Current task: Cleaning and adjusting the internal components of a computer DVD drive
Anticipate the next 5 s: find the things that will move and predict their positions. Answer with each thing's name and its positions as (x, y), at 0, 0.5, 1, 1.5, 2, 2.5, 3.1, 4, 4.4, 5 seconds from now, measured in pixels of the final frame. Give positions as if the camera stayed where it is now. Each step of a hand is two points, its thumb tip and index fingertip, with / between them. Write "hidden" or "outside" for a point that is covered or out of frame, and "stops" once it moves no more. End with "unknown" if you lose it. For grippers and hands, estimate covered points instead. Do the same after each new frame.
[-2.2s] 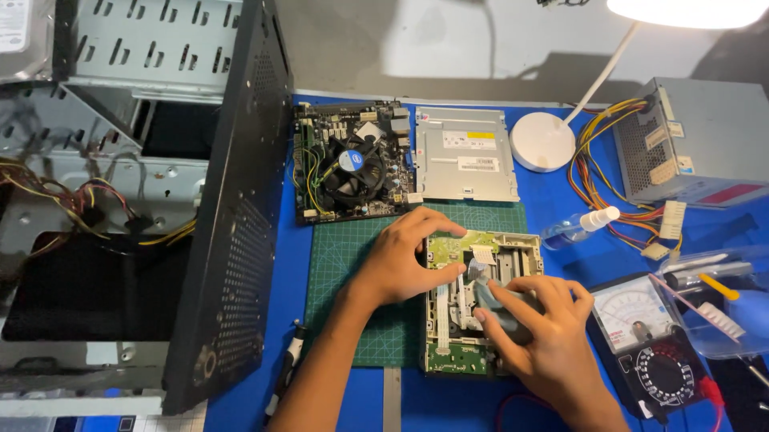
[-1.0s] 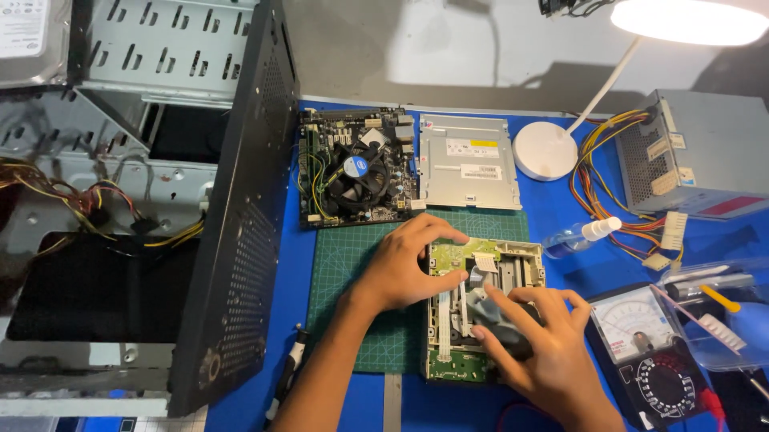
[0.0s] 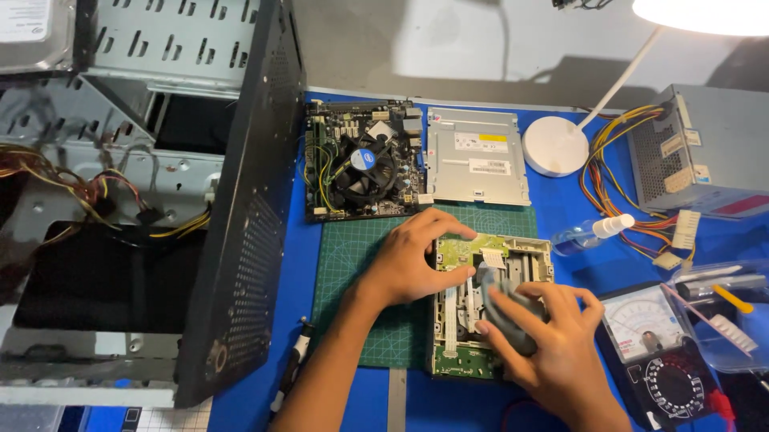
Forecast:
right hand: (484, 332)/(489, 297) (481, 335)/(485, 306) (480, 336)/(484, 298) (481, 338)/(484, 291) (480, 339)/(475, 305) (481, 335)/(478, 306) (487, 323)/(487, 304) (482, 329)/(488, 303) (486, 326)/(492, 292) (485, 326)/(492, 294)

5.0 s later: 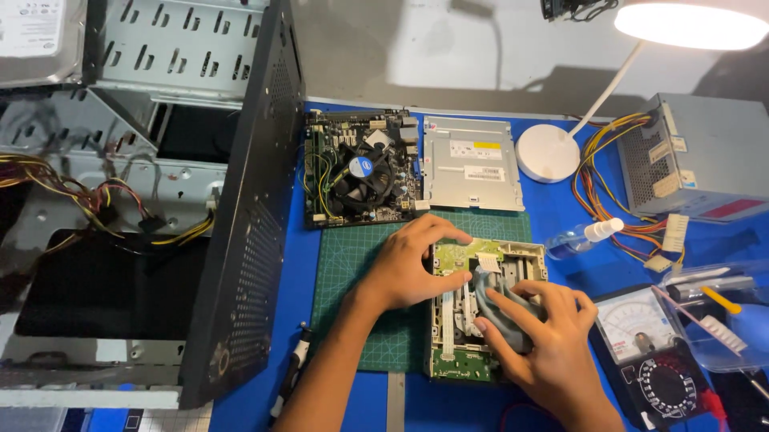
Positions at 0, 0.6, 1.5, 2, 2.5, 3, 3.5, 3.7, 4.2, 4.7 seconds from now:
right hand: (481, 328)/(487, 297) (480, 330)/(489, 293) (479, 333)/(480, 297) (480, 332)/(479, 311) (480, 327)/(486, 293) (480, 329)/(488, 296) (478, 330)/(488, 295) (479, 332)/(485, 301) (477, 333)/(482, 306) (478, 334)/(482, 310)

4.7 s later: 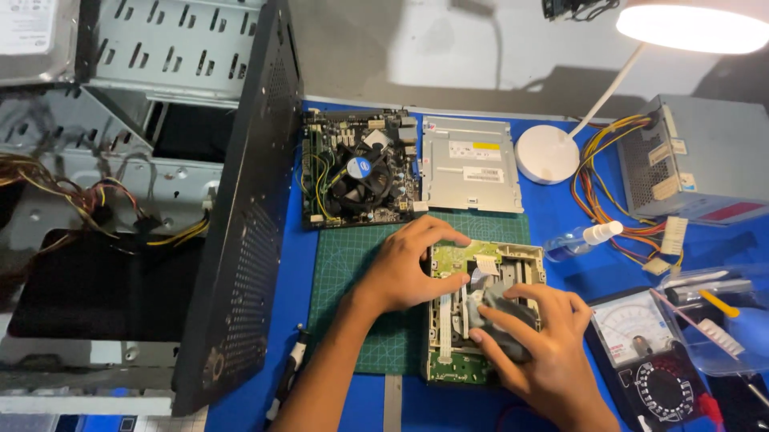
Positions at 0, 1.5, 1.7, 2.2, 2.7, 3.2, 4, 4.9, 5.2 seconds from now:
right hand: (476, 336)/(479, 312) (477, 331)/(484, 304) (479, 331)/(484, 315) (479, 332)/(484, 298) (478, 332)/(486, 307) (478, 333)/(483, 303) (477, 334)/(484, 299) (479, 329)/(486, 307) (509, 321)/(490, 300)

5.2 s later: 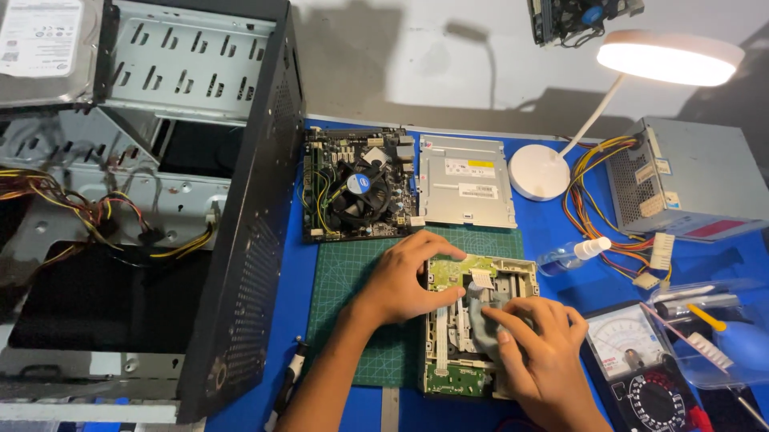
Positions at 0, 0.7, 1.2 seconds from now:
right hand: (503, 334)/(485, 313) (492, 342)/(483, 313) (476, 346)/(479, 309)

